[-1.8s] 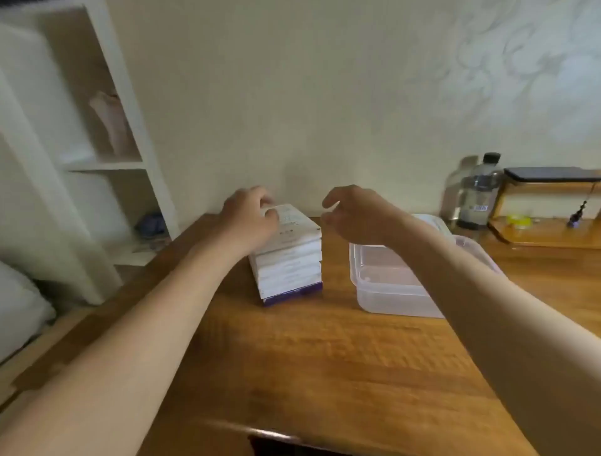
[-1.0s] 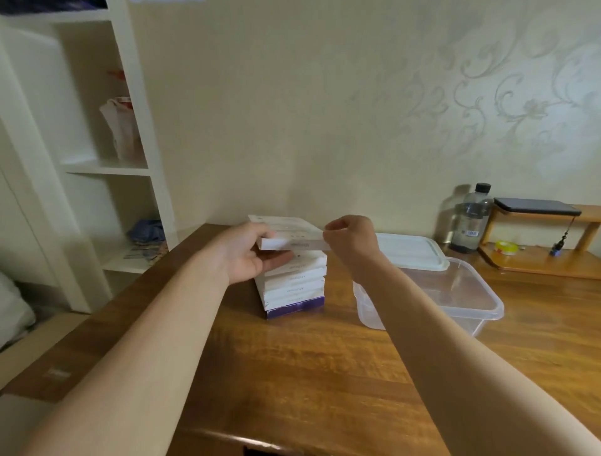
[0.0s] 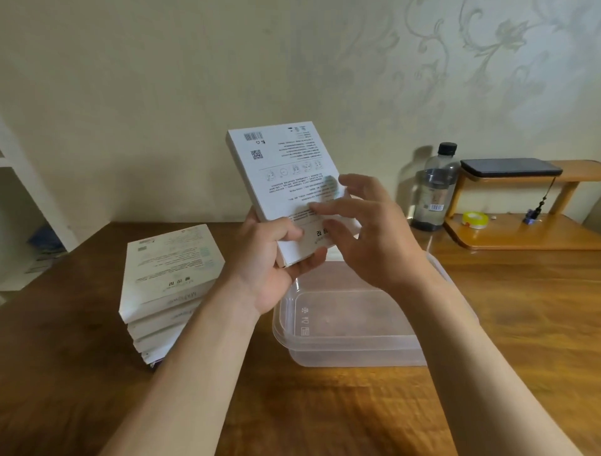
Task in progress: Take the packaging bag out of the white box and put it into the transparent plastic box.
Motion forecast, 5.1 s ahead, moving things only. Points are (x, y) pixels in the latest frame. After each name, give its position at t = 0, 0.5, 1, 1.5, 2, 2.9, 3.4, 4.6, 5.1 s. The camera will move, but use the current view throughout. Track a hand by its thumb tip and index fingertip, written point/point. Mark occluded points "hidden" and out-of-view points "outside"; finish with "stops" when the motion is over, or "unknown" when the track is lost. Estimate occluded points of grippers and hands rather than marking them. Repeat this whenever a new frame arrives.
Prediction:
white cardboard box: (291, 188) (299, 188) (299, 190) (299, 189) (265, 178) (261, 169) (274, 168) (287, 176) (292, 186)
left hand: (303, 232)/(302, 187) (306, 228)/(311, 188) (308, 228)/(312, 190) (310, 226)/(315, 188) (280, 206)/(272, 170) (279, 203)/(268, 164) (286, 204)/(278, 164) (295, 201)/(293, 167) (293, 188)/(303, 177)
right hand: (329, 223)/(315, 207) (330, 216)/(324, 213) (332, 214)/(328, 211) (334, 213)/(329, 212) (334, 207)/(329, 209) (333, 189)/(327, 208) (320, 206)/(318, 223) (350, 201)/(344, 196) (348, 214)/(342, 199)

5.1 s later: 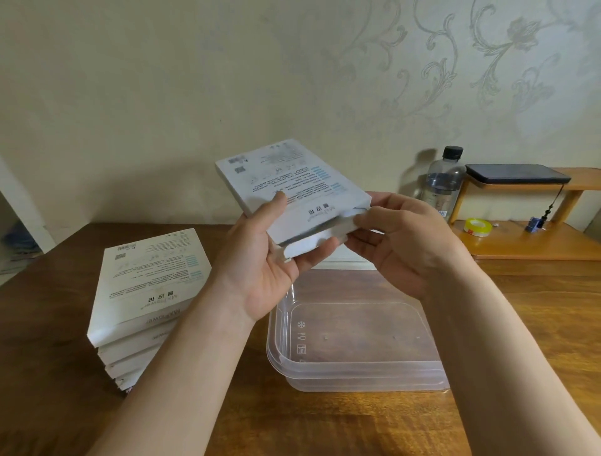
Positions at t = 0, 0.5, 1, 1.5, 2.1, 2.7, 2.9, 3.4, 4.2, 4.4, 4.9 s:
white cardboard box: (291, 190) (298, 196) (310, 212) (309, 217) (310, 217) (280, 204) (270, 200) (263, 199) (291, 201) (286, 199) (274, 201)
left hand: (292, 194)/(303, 181) (289, 194)/(300, 186) (301, 214)/(308, 211) (305, 221)/(312, 207) (306, 221)/(313, 210) (292, 213)/(292, 195) (284, 210)/(283, 191) (282, 200)/(292, 197) (316, 209)/(315, 201) (312, 221)/(309, 197) (305, 215)/(291, 193)
right hand: (353, 223)/(346, 206) (352, 208)/(352, 199) (351, 228)/(363, 203) (379, 210)/(373, 198) (389, 196)/(392, 192) (333, 209)/(331, 207) (301, 229)/(301, 232) (289, 225)/(288, 219) (342, 216)/(345, 221) (335, 217)/(339, 218) (339, 208)/(336, 214)

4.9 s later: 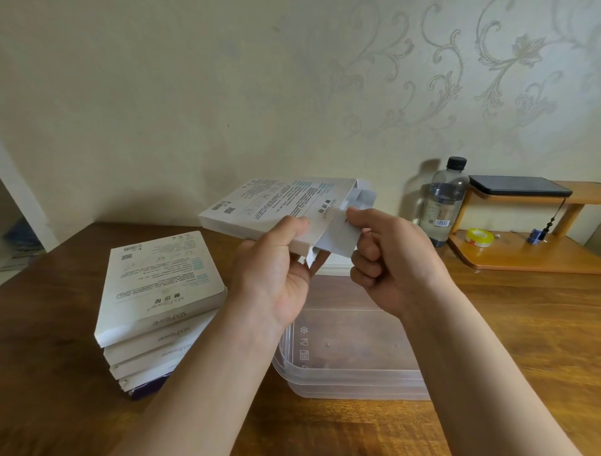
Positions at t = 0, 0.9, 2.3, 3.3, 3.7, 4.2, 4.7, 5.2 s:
white cardboard box: (282, 207) (287, 209) (256, 211) (268, 225) (269, 228) (271, 229) (289, 228) (297, 223)
white sachet with teal label: (345, 228) (350, 236) (370, 278) (335, 343) (332, 348) (326, 348) (333, 348) (333, 348)
left hand: (312, 221)/(299, 199) (331, 233)/(315, 206) (303, 222)/(281, 206) (317, 245)/(298, 227) (316, 248)/(296, 228) (318, 248)/(297, 228) (322, 246)/(309, 226) (336, 253)/(324, 220)
right hand: (346, 216)/(342, 221) (338, 225)/(352, 230) (385, 244)/(380, 243) (339, 327)/(336, 284) (322, 372)/(301, 316) (323, 357)/(298, 319) (343, 232)/(339, 240) (344, 239)/(349, 237)

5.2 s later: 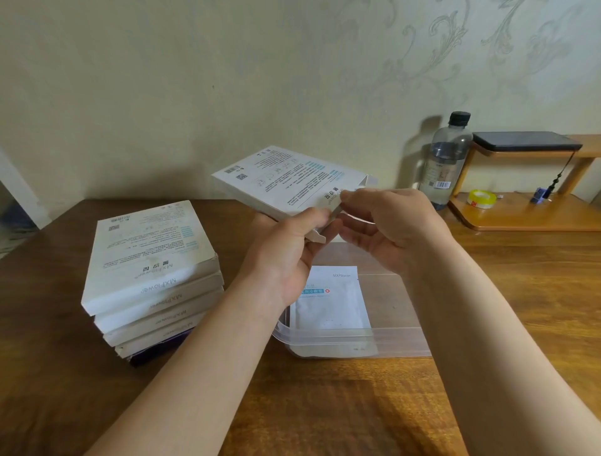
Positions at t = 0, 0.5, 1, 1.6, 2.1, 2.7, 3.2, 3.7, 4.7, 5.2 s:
white cardboard box: (288, 184) (295, 180) (272, 184) (282, 193) (273, 193) (276, 193) (275, 194) (278, 193) (292, 197) (301, 200)
white sachet with teal label: hidden hidden (341, 201) (423, 204) (398, 277) (389, 311) (395, 309) (395, 310) (393, 305) (393, 305)
left hand: (329, 214)/(316, 180) (336, 219)/(323, 184) (315, 208)/(300, 187) (317, 215)/(301, 192) (321, 219)/(303, 193) (324, 221)/(304, 196) (324, 221)/(301, 195) (325, 222)/(304, 192) (325, 207)/(312, 186) (325, 205)/(317, 187)
right hand: (338, 199)/(343, 197) (339, 203)/(345, 199) (354, 178)/(353, 183) (440, 122)/(432, 148) (409, 237)/(404, 240) (367, 320)/(350, 274) (386, 325)/(381, 297) (380, 343)/(368, 290) (342, 201)/(343, 181) (343, 221)/(328, 207)

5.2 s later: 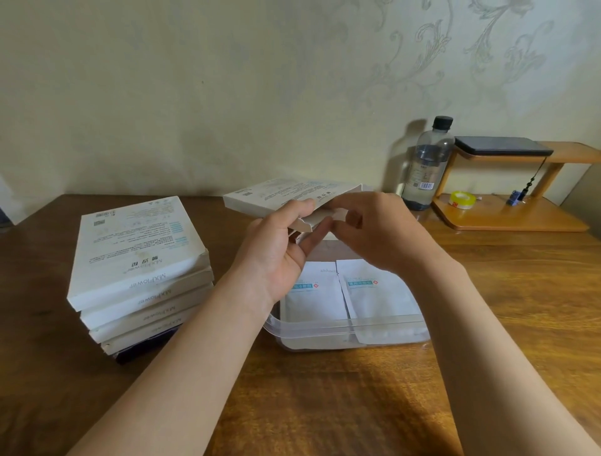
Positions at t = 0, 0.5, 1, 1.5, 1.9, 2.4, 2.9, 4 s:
white cardboard box: (291, 197) (289, 198) (288, 197) (272, 187) (261, 189) (262, 189) (266, 189) (274, 190)
white sachet with teal label: hidden (327, 219) (337, 213) (406, 181) (356, 267) (332, 296) (318, 302) (315, 301)
left hand: (315, 203)/(307, 185) (322, 209)/(315, 188) (318, 212)/(305, 191) (306, 201)/(296, 190) (306, 205)/(290, 188) (305, 205)/(287, 189) (307, 206)/(289, 186) (305, 200)/(290, 181)
right hand: (332, 219)/(318, 205) (336, 224)/(342, 221) (364, 202)/(374, 201) (441, 135)/(457, 134) (360, 220)/(362, 220) (351, 290)/(330, 254) (316, 314)/(297, 273) (344, 224)/(330, 187)

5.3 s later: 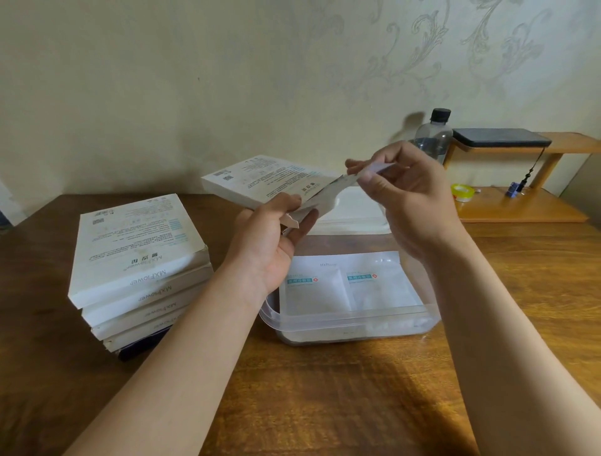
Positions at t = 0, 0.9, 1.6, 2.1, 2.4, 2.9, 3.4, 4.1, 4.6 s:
white cardboard box: (269, 183) (271, 176) (275, 175) (276, 174) (278, 174) (281, 175) (314, 174) outside outside
white sachet with teal label: (339, 188) (384, 269) (369, 295) (373, 293) (373, 293) (373, 294) (382, 291) stops
left hand: (301, 199)/(289, 182) (309, 207)/(290, 180) (312, 209)/(292, 181) (313, 210)/(294, 180) (313, 211)/(297, 180) (316, 211)/(301, 180) (316, 193)/(311, 164) (582, 271)/(572, 257) (598, 308)/(590, 297)
right hand: (357, 175)/(367, 168) (389, 231)/(388, 221) (346, 307)/(353, 279) (354, 300)/(363, 282) (354, 302)/(364, 283) (365, 303)/(361, 283) (402, 180)/(395, 198) outside outside

